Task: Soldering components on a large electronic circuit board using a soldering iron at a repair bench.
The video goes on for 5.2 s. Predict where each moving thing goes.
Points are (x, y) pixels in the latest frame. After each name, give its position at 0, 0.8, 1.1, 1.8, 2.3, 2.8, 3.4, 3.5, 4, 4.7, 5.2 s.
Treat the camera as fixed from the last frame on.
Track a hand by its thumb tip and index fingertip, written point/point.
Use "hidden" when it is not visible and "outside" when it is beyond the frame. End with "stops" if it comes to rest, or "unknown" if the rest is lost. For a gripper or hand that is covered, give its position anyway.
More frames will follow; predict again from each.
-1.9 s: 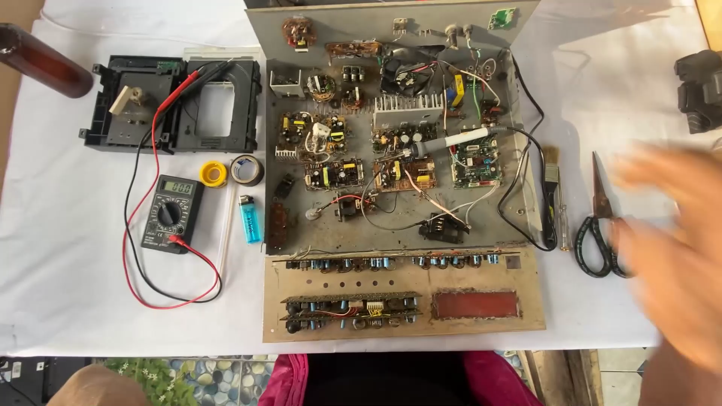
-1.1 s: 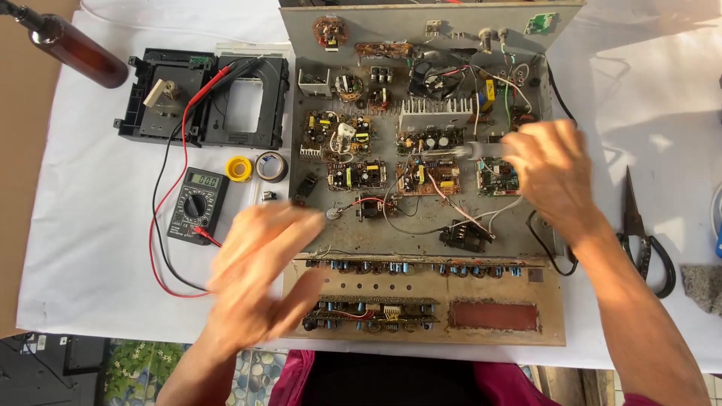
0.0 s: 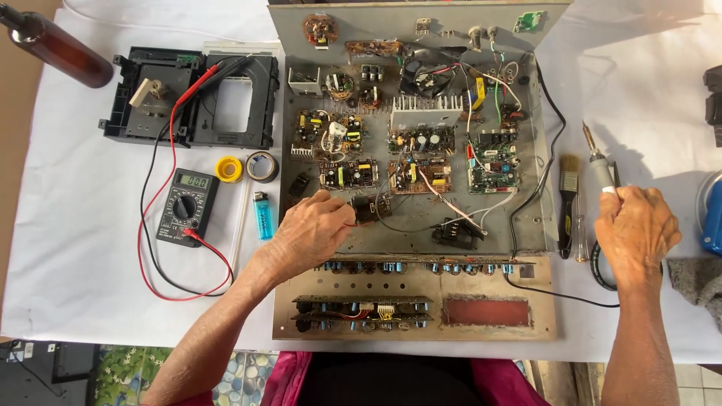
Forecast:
white and grey soldering iron: (606, 183) (598, 186) (604, 187) (491, 217) (495, 226) (475, 223) (465, 172) (495, 192) (613, 162) (508, 159) (493, 125)
left hand: (348, 228)/(343, 227) (368, 225)/(370, 202) (390, 229)/(388, 208) (386, 186)/(405, 164) (376, 201)/(388, 172) (431, 192)/(451, 194) (403, 161)/(426, 150) (428, 179)/(450, 167) (462, 241)/(464, 225) (431, 297)/(443, 255) (407, 274)/(447, 252)
right hand: (613, 201)/(611, 204) (603, 205)/(603, 194) (601, 204)/(604, 194) (478, 231)/(484, 230) (481, 239)/(483, 203) (483, 235)/(490, 205) (494, 255)/(503, 225) (482, 240)/(496, 185) (578, 156)/(569, 129) (472, 165)/(467, 146) (456, 123)/(453, 123)

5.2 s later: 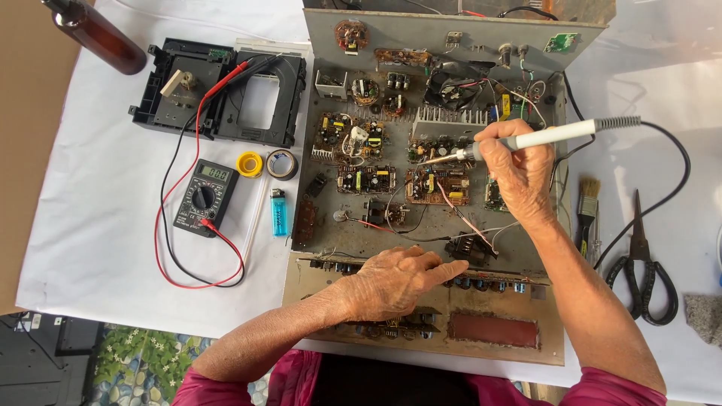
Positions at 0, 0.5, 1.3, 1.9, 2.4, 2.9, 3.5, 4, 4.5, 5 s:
white and grey soldering iron: (519, 142) (502, 169) (524, 172) (529, 175) (521, 181) (516, 182) (513, 189) (515, 187) (519, 191) (520, 191)
left hand: (418, 282)/(460, 264) (414, 283)/(462, 266) (420, 282)/(461, 266) (434, 277)/(458, 260) (407, 182)/(410, 172) (407, 191)/(408, 175) (416, 204)/(412, 171) stops
right hand: (482, 137)/(478, 137) (453, 178)/(457, 160) (470, 174)/(471, 162) (481, 167)/(480, 167) (473, 173)/(475, 169) (468, 175)/(470, 170) (464, 185)/(469, 173) (466, 184)/(472, 173) (470, 188)/(475, 180) (469, 189)/(473, 185)

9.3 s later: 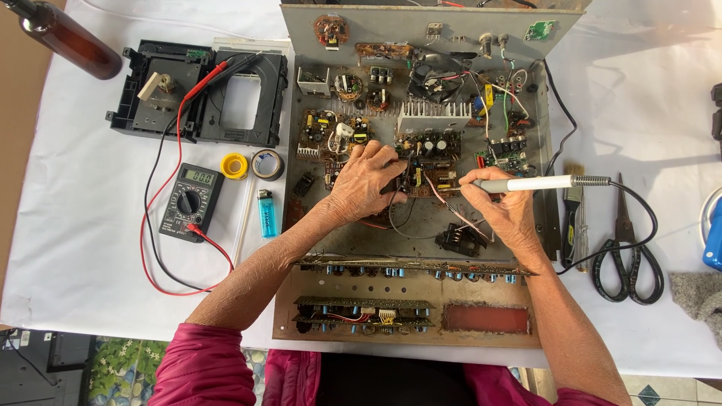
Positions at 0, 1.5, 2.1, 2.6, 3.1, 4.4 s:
white and grey soldering iron: (510, 185) (520, 181) (502, 165) (495, 143) (481, 147) (528, 165)
left hand: (404, 200)/(403, 167) (405, 200)/(403, 167) (406, 201)/(404, 167) (407, 200)/(405, 166) (407, 199)/(404, 166) (396, 175)/(404, 162)
right hand: (457, 185)/(463, 181) (466, 182)/(470, 179) (456, 165)/(458, 155) (454, 140)/(460, 131) (446, 141)/(452, 133) (485, 164)/(490, 146)

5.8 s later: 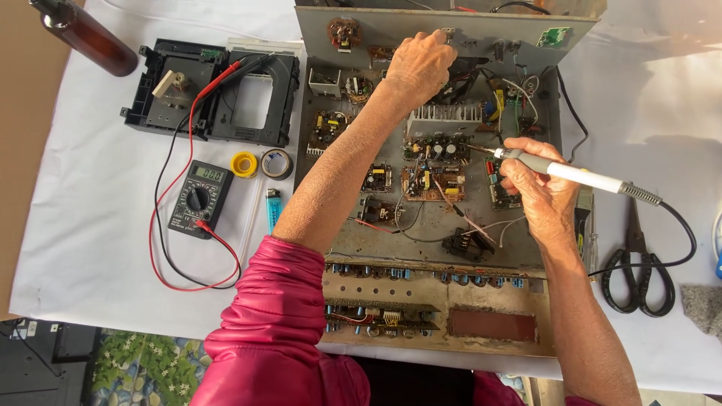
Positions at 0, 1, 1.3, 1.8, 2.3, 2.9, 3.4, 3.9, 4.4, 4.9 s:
white and grey soldering iron: (551, 168) (459, 125) (432, 142) (435, 145) (435, 144) (421, 155) (417, 160) (423, 153) (429, 146) (413, 165)
left hand: (435, 66)/(441, 64) (364, 168)/(359, 152) (363, 173)/(356, 157) (362, 185)/(355, 172) (359, 194)/(360, 182) (357, 202)/(358, 194) (354, 200)/(360, 185) (355, 197)/(357, 179) stops
right hand: (509, 163)/(509, 143) (421, 122)/(421, 123) (397, 142)/(405, 142) (402, 145)/(410, 144) (402, 145)/(413, 148) (394, 162)/(404, 163) (392, 164)/(399, 164) (395, 159)/(403, 158) (399, 153)/(409, 153) (387, 167)/(397, 165)

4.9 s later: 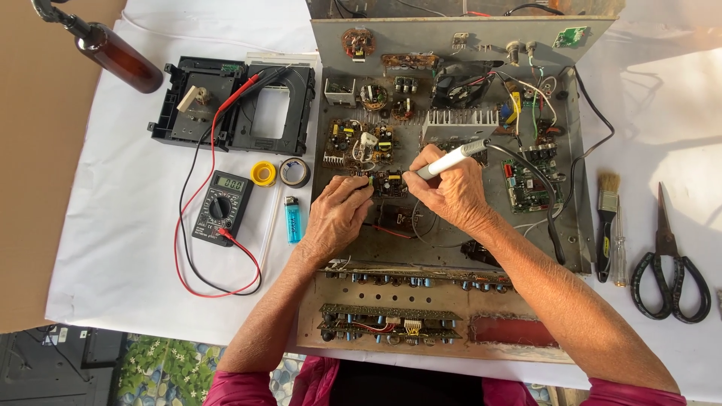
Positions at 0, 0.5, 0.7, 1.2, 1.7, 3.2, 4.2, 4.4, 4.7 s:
white and grey soldering iron: (432, 169) (436, 163) (430, 166) (424, 171) stops
right hand: (405, 172)/(416, 170) (405, 166)/(413, 162) (401, 171)/(407, 162) (396, 173)/(402, 163) (398, 170)/(402, 160) (393, 172)/(397, 163) (393, 175)/(402, 166) stops

